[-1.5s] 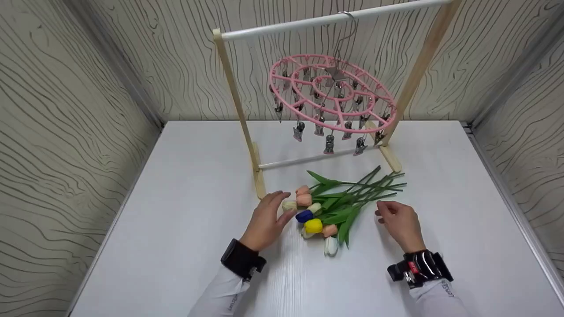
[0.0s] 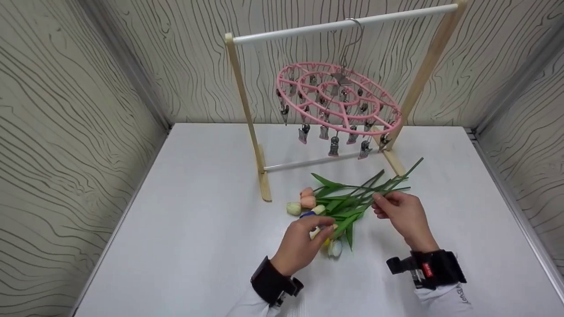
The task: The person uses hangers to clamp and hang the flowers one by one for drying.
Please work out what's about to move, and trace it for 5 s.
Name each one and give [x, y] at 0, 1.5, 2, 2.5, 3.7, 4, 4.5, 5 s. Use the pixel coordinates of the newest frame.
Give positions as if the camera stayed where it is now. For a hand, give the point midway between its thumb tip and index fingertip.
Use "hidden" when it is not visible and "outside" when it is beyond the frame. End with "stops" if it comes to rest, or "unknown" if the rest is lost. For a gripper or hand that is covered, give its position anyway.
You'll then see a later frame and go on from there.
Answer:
yellow tulip: [368, 203] [323, 191] [304, 179] [302, 176] [308, 167] [309, 168] [312, 163] [308, 161]
left hand: [341, 233] [335, 210] [319, 195] [318, 191] [324, 178] [326, 176] [327, 174] [321, 173]
right hand: [379, 205] [351, 178] [335, 146] [336, 168] [332, 154] [331, 153] [331, 152] [327, 160]

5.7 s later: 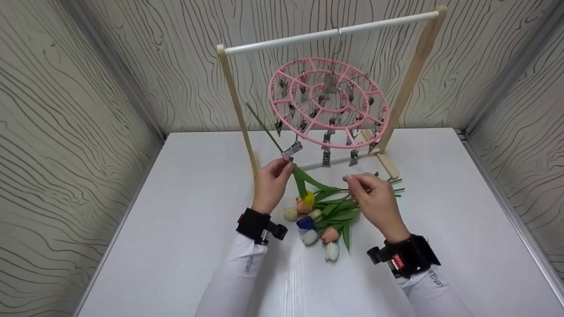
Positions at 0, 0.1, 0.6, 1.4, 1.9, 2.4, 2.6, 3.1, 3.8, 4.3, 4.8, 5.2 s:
yellow tulip: [285, 155] [283, 153] [282, 143] [281, 128] stops
peach tulip: hidden hidden hidden [362, 206] [362, 206] [362, 205] [362, 204] [372, 198] [366, 193] [353, 197] [345, 199] [340, 198]
left hand: [300, 170] [298, 169] [288, 162] [297, 205] [311, 223] [327, 238] [330, 239] [336, 239] [344, 222] [350, 217] [348, 224] [341, 225]
right hand: [351, 188] [357, 190] [379, 197] [381, 212] [371, 212] [367, 211] [371, 209] [379, 203] [368, 201] [352, 210] [345, 211] [367, 192]

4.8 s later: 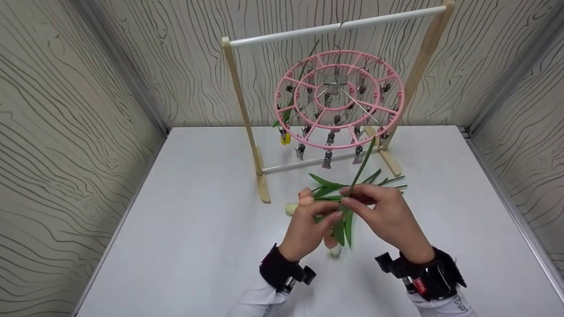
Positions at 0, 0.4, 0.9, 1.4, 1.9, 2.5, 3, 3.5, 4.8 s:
peach tulip: [348, 194] [342, 193] [334, 193] [331, 190] [329, 187] [322, 177] [322, 163] [320, 161] [329, 159]
left hand: [351, 219] [344, 220] [338, 219] [336, 215] [334, 212] [331, 201] [335, 185] [336, 182] [334, 179]
right hand: [347, 205] [370, 187] [392, 148] [373, 152] [366, 169] [350, 170] [351, 168] stops

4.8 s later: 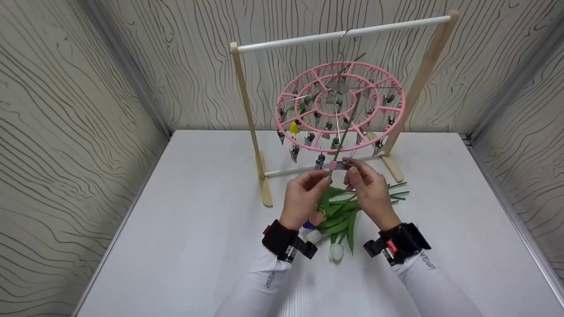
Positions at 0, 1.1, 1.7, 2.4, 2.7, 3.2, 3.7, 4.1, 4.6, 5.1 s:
peach tulip: [334, 164] [373, 159] stops
pale blue tulip: [357, 212] [357, 212] [357, 212] [357, 212] [357, 212] [357, 212] [357, 212] [357, 209] [368, 212] [388, 199]
left hand: [336, 184] [340, 186] [322, 195] [315, 197] [309, 202] [303, 215] [313, 231] [319, 237] [324, 238] [328, 238]
right hand: [353, 170] [380, 172] [370, 172] [377, 172] [388, 184] [389, 210] [365, 217] [363, 218] [375, 215] [391, 208]

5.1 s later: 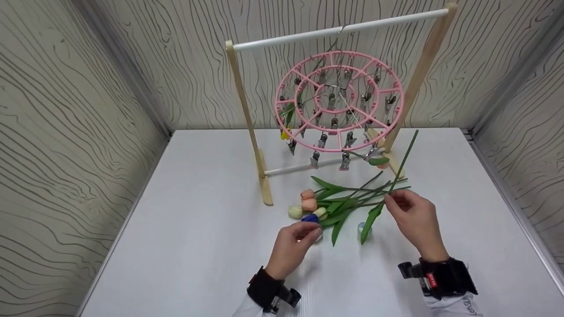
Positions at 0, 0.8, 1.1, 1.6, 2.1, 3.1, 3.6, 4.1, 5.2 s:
pale blue tulip: [387, 196] [345, 204] [341, 208] [334, 204] [330, 196] [325, 183] [332, 180] [338, 178] [333, 173]
left hand: [328, 236] [345, 221] [351, 218] [346, 216] [342, 208] [336, 194] [338, 182] [341, 177] [338, 173]
right hand: [391, 205] [354, 220] [347, 225] [359, 202] [363, 162] [355, 172] [362, 168] [364, 169] [356, 170]

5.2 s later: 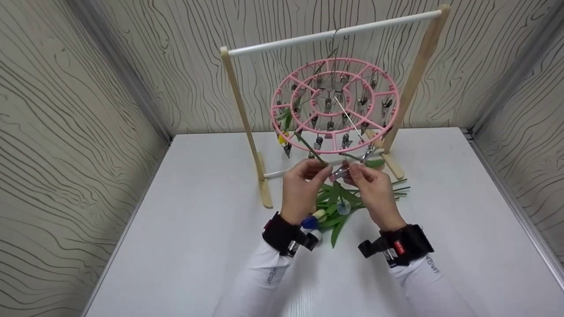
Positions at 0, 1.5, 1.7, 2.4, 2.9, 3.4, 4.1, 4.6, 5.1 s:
dark blue tulip: hidden [349, 206] [349, 206] [349, 206] [349, 206] [349, 206] [347, 206] [348, 209] [369, 216]
left hand: [336, 174] [333, 177] [330, 179] [318, 207] [316, 232] [330, 215] [344, 216] [347, 219] [362, 230]
right hand: [354, 171] [378, 189] [379, 192] [384, 206] [385, 219] [384, 218] [387, 219] stops

